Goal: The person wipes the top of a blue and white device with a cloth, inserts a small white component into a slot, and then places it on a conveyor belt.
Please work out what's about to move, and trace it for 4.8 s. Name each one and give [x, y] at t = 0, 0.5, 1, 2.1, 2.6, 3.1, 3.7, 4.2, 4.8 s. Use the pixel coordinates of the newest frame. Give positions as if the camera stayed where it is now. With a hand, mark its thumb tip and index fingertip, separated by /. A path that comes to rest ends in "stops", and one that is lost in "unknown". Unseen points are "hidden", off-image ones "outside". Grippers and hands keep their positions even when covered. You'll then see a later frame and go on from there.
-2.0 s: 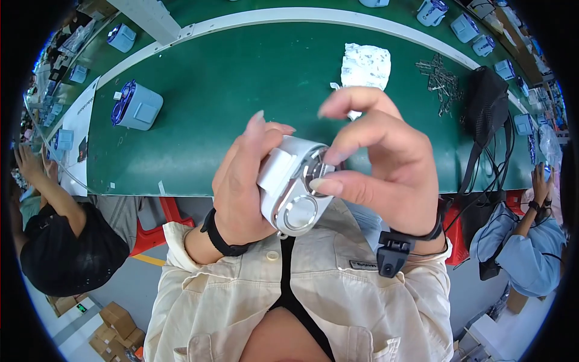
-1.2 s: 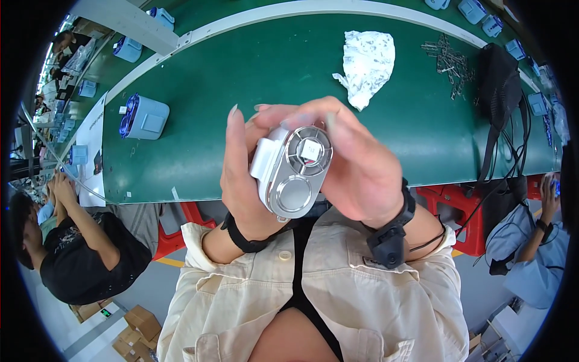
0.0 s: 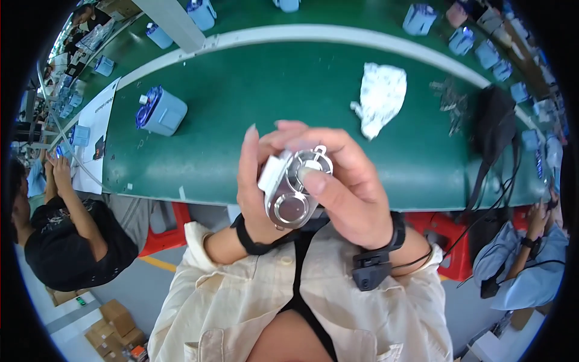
white and silver device: [295, 186] [357, 16] [429, 30] stops
blue device with shiny top: [287, 4] [287, 4] outside [331, 190] [323, 181] [334, 197] [315, 191] [292, 75] [355, 8]
blue device with shiny top: [162, 111] [162, 111] [162, 111] [162, 111] [162, 111] [162, 111] [162, 111] [162, 111] [173, 113]
left hand: [325, 189]/[249, 131] [299, 176]/[220, 117] [294, 178]/[228, 118] [342, 206]/[312, 131] [319, 178]/[298, 129] [342, 212]/[308, 138] [336, 209]/[299, 141] [292, 163]/[211, 97] [183, 120]/[166, 103]
right hand: [313, 187]/[288, 151] outside [307, 1]/outside [350, 183]/[357, 173] [343, 182]/[347, 161] [350, 176]/[326, 132] [340, 174]/[305, 137] [330, 32]/[304, 34] outside

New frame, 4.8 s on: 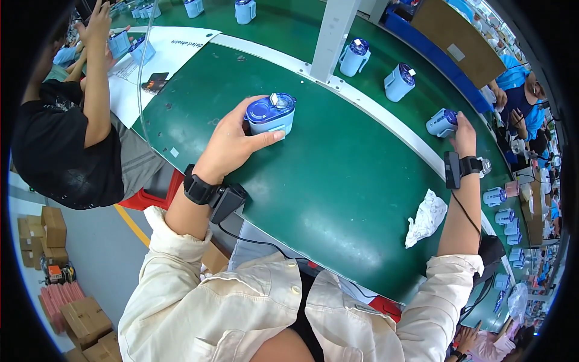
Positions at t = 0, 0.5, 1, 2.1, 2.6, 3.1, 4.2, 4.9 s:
blue device with shiny top: [442, 123] [487, 181] stops
blue device with shiny top: [271, 115] [348, 251] [362, 277] [357, 267] [353, 257] [346, 283] [337, 264] [336, 273]
left hand: [285, 135]/[268, 100] [338, 277]/[358, 234] [356, 302]/[377, 265] [364, 274]/[381, 253] [365, 268]/[381, 246] [362, 284]/[388, 254] [367, 293]/[388, 247] [366, 294]/[388, 256]
right hand: [461, 112]/[457, 112] [383, 264]/[389, 245] [395, 280]/[406, 275] [398, 279]/[404, 268] [406, 266]/[392, 241] [394, 288]/[384, 261] [377, 285]/[388, 265] [381, 282]/[386, 240]

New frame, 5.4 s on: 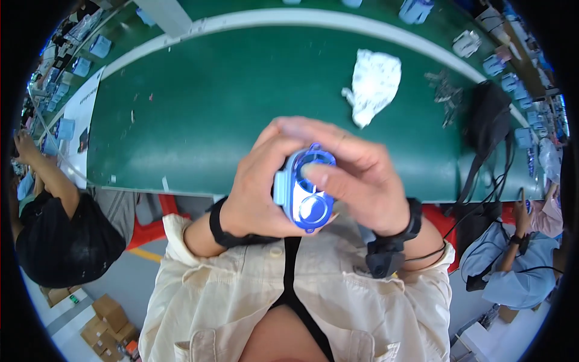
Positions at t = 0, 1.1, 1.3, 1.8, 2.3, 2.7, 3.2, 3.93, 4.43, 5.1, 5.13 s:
blue device with shiny top: [306, 188] outside stops
blue device with shiny top: [352, 3] [352, 3] outside [315, 176] [308, 177] [301, 177] [299, 178] [296, 177] [295, 176] [299, 181] [298, 181]
left hand: [325, 213]/[313, 144] [262, 137]/[224, 82] [276, 147]/[237, 86] [324, 226]/[324, 118] [325, 197]/[292, 113] [311, 174]/[277, 114] [320, 183]/[282, 115] [314, 175]/[274, 115] [308, 171]/[272, 122] [327, 191]/[294, 125] [328, 193]/[296, 126]
right hand: [309, 180]/[288, 131] outside [366, 1]/outside [360, 179]/[346, 119] [342, 165]/[346, 153] [337, 176]/[345, 151] [341, 174]/[343, 141] [321, 161]/[337, 153] [325, 168]/[336, 165] [331, 156]/[308, 119] [325, 157]/[298, 121]

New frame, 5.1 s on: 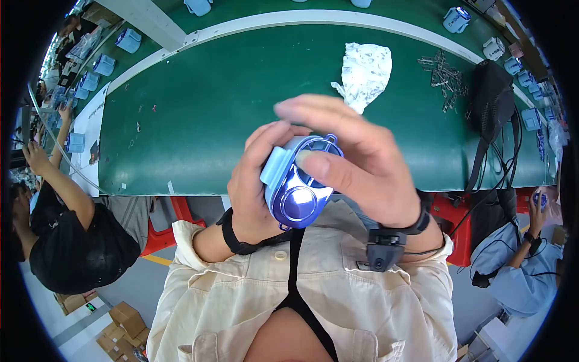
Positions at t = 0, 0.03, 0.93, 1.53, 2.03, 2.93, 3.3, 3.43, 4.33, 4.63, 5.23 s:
blue device with shiny top: [298, 181] [296, 181] [293, 169] outside outside stops
blue device with shiny top: [361, 3] [361, 3] [361, 3] [361, 3] outside [307, 201] [295, 162] [298, 165] [299, 163] [300, 173] [292, 165]
left hand: [325, 190]/[282, 125] [326, 192]/[284, 126] [317, 176]/[267, 107] [271, 144]/[186, 95] [269, 142]/[196, 92] [274, 269]/[330, 165] [320, 204]/[271, 123] [321, 200]/[272, 125] [310, 171]/[267, 130] [328, 196]/[278, 137] [314, 180]/[269, 133]
right hand: [317, 153]/[293, 117] [310, 155]/[283, 120] [300, 146]/[268, 127] outside outside [331, 228]/[293, 193] [312, 189]/[311, 157] [318, 177]/[317, 154] [329, 173]/[320, 138] [333, 177]/[318, 146] [325, 175]/[317, 150]

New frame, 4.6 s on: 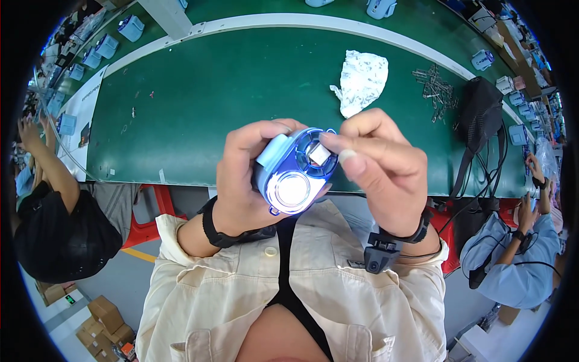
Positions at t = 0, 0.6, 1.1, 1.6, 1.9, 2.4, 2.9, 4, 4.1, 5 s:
blue device with shiny top: [296, 170] [290, 161] [293, 175] [254, 144] [189, 80] outside outside stops
blue device with shiny top: [145, 14] [145, 14] [145, 14] [145, 14] [145, 14] [145, 14] [145, 14] [157, 3] outside [277, 155]
left hand: [325, 192]/[286, 129] [311, 176]/[276, 126] [314, 185]/[281, 133] [291, 174]/[230, 104] [256, 122]/[183, 77] [239, 124]/[172, 82] [240, 115]/[179, 80] [245, 113]/[189, 77] [246, 115]/[190, 78] [299, 163]/[254, 117]
right hand: [335, 172]/[324, 141] [326, 171]/[322, 146] [313, 161]/[275, 125] [249, 115]/[220, 101] [205, 63]/[199, 56] outside outside [176, 4]/outside outside [304, 199]/[314, 155]

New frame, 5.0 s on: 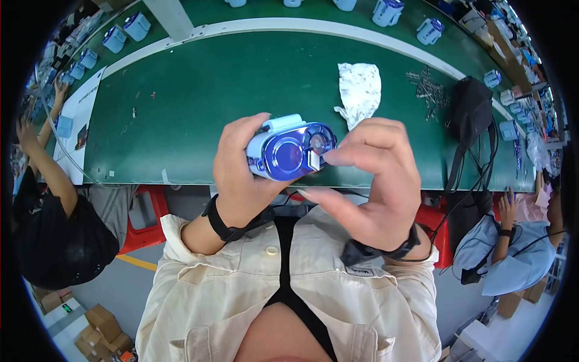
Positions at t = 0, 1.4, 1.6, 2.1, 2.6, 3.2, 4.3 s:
blue device with shiny top: [289, 149] [301, 156] [305, 163] [314, 169] [327, 192] [325, 185] [320, 200]
left hand: [304, 161]/[264, 115] [306, 156]/[279, 135] [313, 166]/[277, 129] [321, 169]/[291, 137] [342, 194]/[336, 145] [334, 182]/[327, 139] [339, 211]/[332, 159]
right hand: [316, 193]/[327, 149] [342, 155]/[349, 143] [337, 165]/[345, 147] [367, 153]/[312, 120] [351, 168]/[313, 132] [347, 183]/[352, 159] [329, 205]/[306, 149]

